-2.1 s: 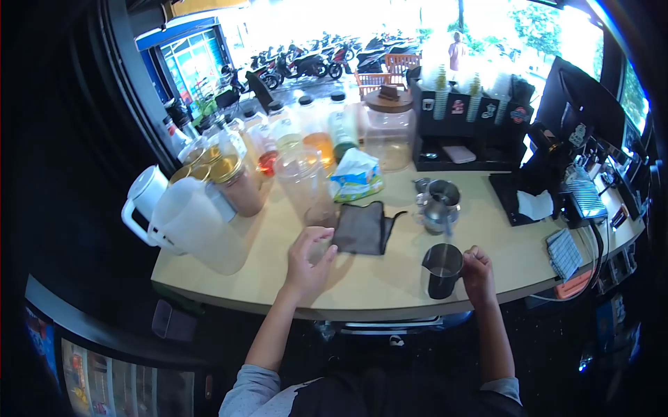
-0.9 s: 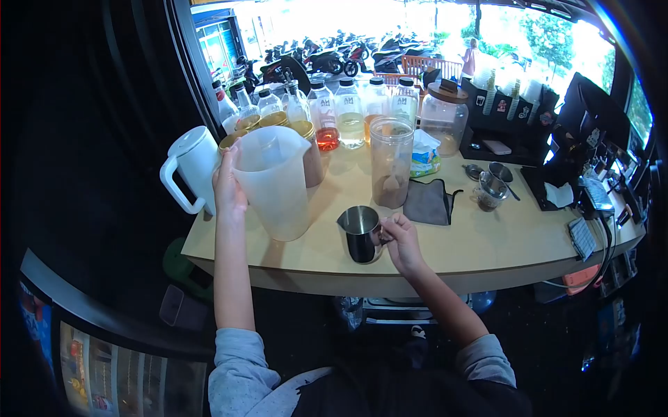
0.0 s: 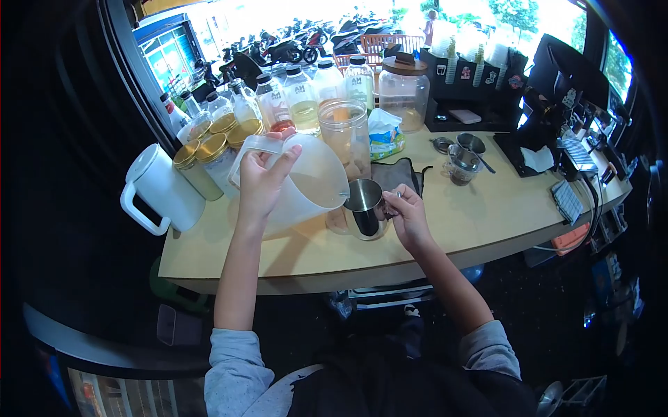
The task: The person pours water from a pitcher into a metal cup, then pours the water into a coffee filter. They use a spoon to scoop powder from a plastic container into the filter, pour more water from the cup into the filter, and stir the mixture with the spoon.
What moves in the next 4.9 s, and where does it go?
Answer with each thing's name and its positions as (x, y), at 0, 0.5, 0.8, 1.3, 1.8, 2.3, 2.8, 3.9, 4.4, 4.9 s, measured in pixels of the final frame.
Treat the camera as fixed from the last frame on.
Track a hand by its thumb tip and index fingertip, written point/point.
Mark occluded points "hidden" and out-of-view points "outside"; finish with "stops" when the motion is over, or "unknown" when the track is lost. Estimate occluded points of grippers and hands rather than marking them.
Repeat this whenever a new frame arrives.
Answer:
translucent plastic pitcher: (297, 185) (306, 187) (307, 188) (307, 189) (306, 189) (305, 189) (305, 189) (305, 188) (271, 184) (222, 198)
steel cup with spout and handle: (364, 205) (372, 209) (372, 209) (372, 210) (372, 210) (371, 209) hidden (372, 209) (346, 195) (306, 207)
left hand: (294, 146)/(284, 135) (312, 152)/(298, 140) (313, 154)/(299, 141) (313, 156)/(300, 142) (314, 155)/(300, 142) (313, 155)/(300, 143) (314, 155)/(301, 143) (312, 155)/(299, 141) (244, 148)/(235, 140) (164, 174)/(177, 166)

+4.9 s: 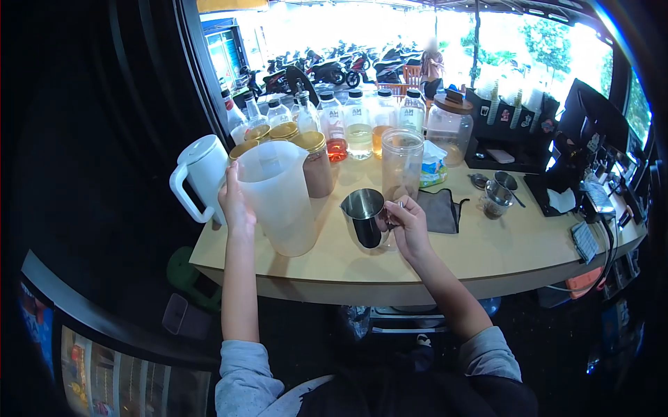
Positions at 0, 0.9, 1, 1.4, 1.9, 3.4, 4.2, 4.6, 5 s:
steel cup with spout and handle: (365, 217) (428, 231) (453, 234) (535, 227) (541, 174) (528, 162) (523, 156) (530, 159) (530, 178)
left hand: (232, 162)/(242, 159) (401, 223)/(394, 203) (431, 219)/(426, 200) (496, 184)/(493, 172) (485, 181)/(482, 179) unknown
right hand: (389, 203)/(399, 210) (450, 223)/(458, 229) (475, 227)/(479, 234) (549, 223)/(553, 228) (550, 169)/(556, 172) (530, 157)/(537, 155) (524, 153)/(533, 152) (532, 156)/(540, 155) (538, 173)/(543, 176)

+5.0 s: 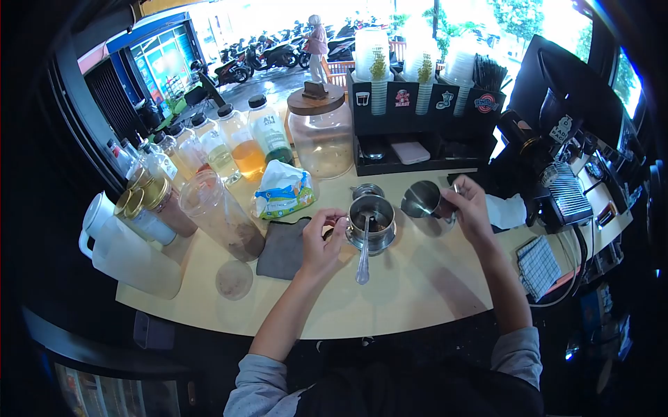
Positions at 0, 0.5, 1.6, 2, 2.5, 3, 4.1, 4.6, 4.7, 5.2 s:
steel cup with spout and handle: (426, 201) (421, 218) (417, 222) stops
metal drip coffee filter: (371, 221) (371, 221) (372, 220) (372, 220) (373, 218) (369, 214) (382, 210) (374, 202) stops
metal spoon: (364, 253) (364, 253) (392, 209) (393, 203) (397, 207) (402, 205) (416, 194) (417, 184) (407, 187) (404, 180)
left hand: (344, 219)/(342, 215) (342, 218)/(346, 222) (346, 218)/(351, 220) (346, 219)/(353, 223) (341, 218)/(353, 223) (339, 214)/(347, 221) (355, 216)/(354, 221) (340, 200)/(347, 209) (337, 194)/(345, 203) (335, 192)/(347, 202)
right hand: (442, 191)/(453, 195) (444, 211)/(447, 218) (417, 207)/(404, 214) (424, 198)/(407, 210) (436, 194)/(415, 203) (432, 181)/(415, 193) (420, 175)/(406, 191) (434, 161)/(414, 177) (431, 154)/(412, 173) (429, 141)/(411, 160)

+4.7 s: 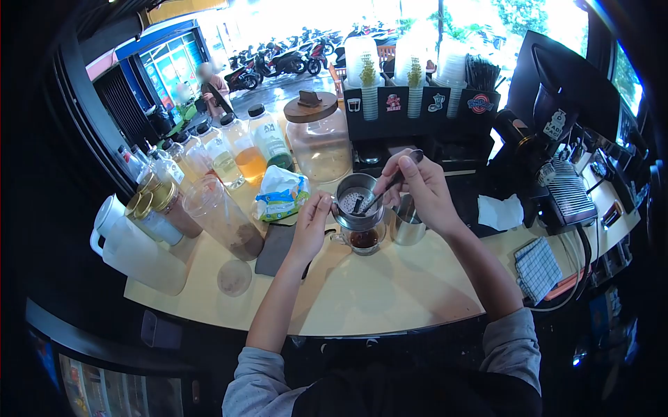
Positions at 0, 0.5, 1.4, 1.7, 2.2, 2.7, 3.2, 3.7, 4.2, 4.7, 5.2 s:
steel cup with spout and handle: (408, 221) (408, 221) (408, 221) (408, 221) (408, 221) (408, 221) (408, 221) (408, 221) (408, 221) (408, 221) (415, 208)
metal drip coffee filter: (359, 201) (359, 203) (359, 207) (359, 210) (356, 212) (363, 206) (359, 209) (367, 219) stops
metal spoon: (386, 188) (386, 181) (385, 183) (381, 189) (380, 192) (409, 193) (427, 208) (407, 254) (397, 253) (405, 261) (405, 261)
left hand: (325, 196)/(334, 204) (323, 194)/(335, 203) (323, 201)/(333, 211) (325, 204)/(332, 211) (321, 206)/(330, 216) (332, 209)/(339, 216) (323, 209)/(335, 216) (335, 213)/(343, 224) (337, 219)/(344, 228) (336, 225)/(337, 223) (331, 226)/(334, 224)
right hand: (405, 155)/(388, 173) (406, 142)/(391, 162) (406, 144)/(391, 163) (395, 153)/(383, 173) (402, 153)/(386, 173) (438, 188)/(416, 195) (480, 212)/(450, 203) (422, 280)/(415, 274) (403, 281)/(397, 270) (431, 233)/(432, 215) (439, 210)/(437, 213)

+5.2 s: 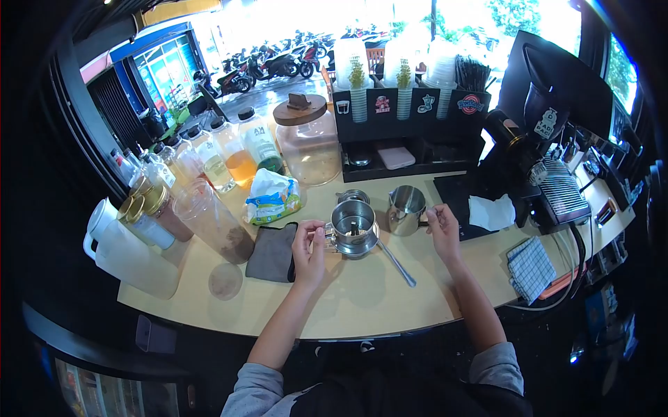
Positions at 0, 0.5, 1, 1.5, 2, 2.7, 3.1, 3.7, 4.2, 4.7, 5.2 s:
clear plastic container of brown powder: (214, 222) (214, 222) (215, 217) (232, 247) (224, 257) (229, 260) (234, 257) (234, 244) (234, 245) (222, 256) (217, 259)
white plastic spoon: hidden hidden hidden (222, 255) (217, 259) (210, 265) (211, 270) (221, 247) (211, 246) (192, 259) (200, 260)
left hand: (320, 229)/(322, 227) (303, 232)/(293, 222) (231, 228)/(201, 208) (245, 255)/(206, 228) (239, 264)/(198, 239) (245, 263)/(203, 240) (247, 266)/(205, 238) (243, 258)/(203, 229) (243, 254)/(202, 228) (232, 253)/(193, 240) (227, 255)/(192, 243)
right hand: (429, 212)/(427, 214) (436, 215)/(440, 205) (384, 205)/(383, 192) (214, 268)/(211, 264) (220, 272)/(218, 264) (230, 280)/(227, 274) (227, 272)/(227, 267) (243, 240)/(243, 245) (233, 241)/(237, 242) (215, 283)/(207, 274) (218, 277)/(212, 273)

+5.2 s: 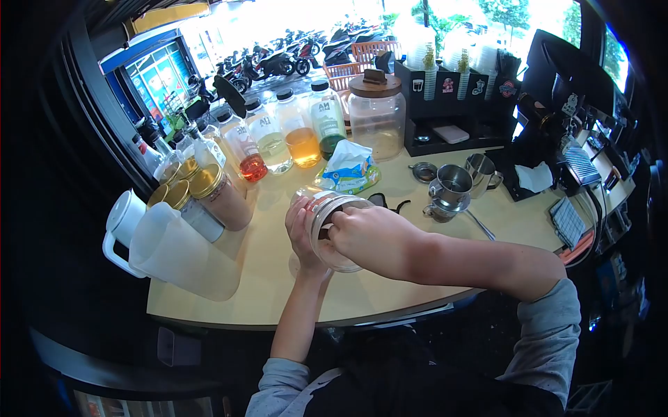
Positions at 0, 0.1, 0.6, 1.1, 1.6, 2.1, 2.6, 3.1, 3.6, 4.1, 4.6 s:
clear plastic container of brown powder: (331, 228) (330, 229) (335, 227) (340, 202) (331, 198) (301, 192) stops
white plastic spoon: (328, 226) (327, 229) (333, 237) (365, 211) (362, 187) (372, 158) (450, 157) (481, 164) (480, 166) (477, 165) (483, 171)
left hand: (341, 224)/(304, 210) (340, 225)/(302, 210) (354, 232)/(299, 208) (352, 224)/(305, 194) (348, 222)/(298, 191) (330, 206)/(279, 189) (326, 198)/(281, 188) (432, 187)/(427, 181) (434, 191)/(429, 188) stops
right hand: (355, 243)/(346, 239) (360, 247)/(349, 241) (377, 246)/(367, 241) (394, 210)/(382, 210) (402, 183)/(390, 182) (419, 155)/(407, 153) (486, 157)/(475, 155) (507, 163)/(501, 161) (507, 165)/(500, 161) (505, 163)/(498, 160) (512, 174)/(506, 166)

